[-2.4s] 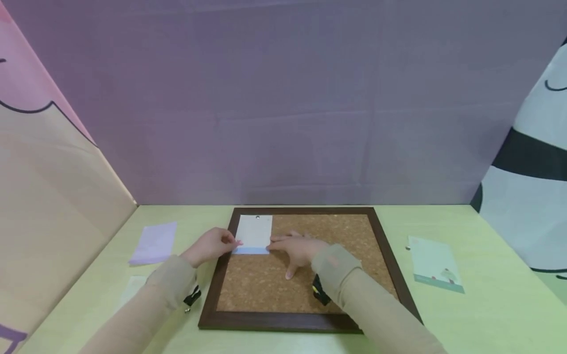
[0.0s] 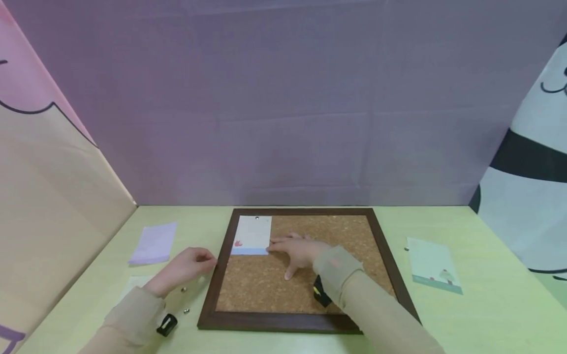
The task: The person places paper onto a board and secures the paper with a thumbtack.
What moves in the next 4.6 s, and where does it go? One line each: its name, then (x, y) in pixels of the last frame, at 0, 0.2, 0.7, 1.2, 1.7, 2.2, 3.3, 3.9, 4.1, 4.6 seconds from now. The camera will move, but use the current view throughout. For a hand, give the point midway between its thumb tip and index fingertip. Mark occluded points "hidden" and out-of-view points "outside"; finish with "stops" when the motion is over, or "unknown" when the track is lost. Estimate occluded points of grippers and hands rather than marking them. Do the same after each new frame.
left hand: (220, 264) (217, 266) (202, 265) (187, 261) (174, 257) (158, 251) (142, 251) (146, 251) stops

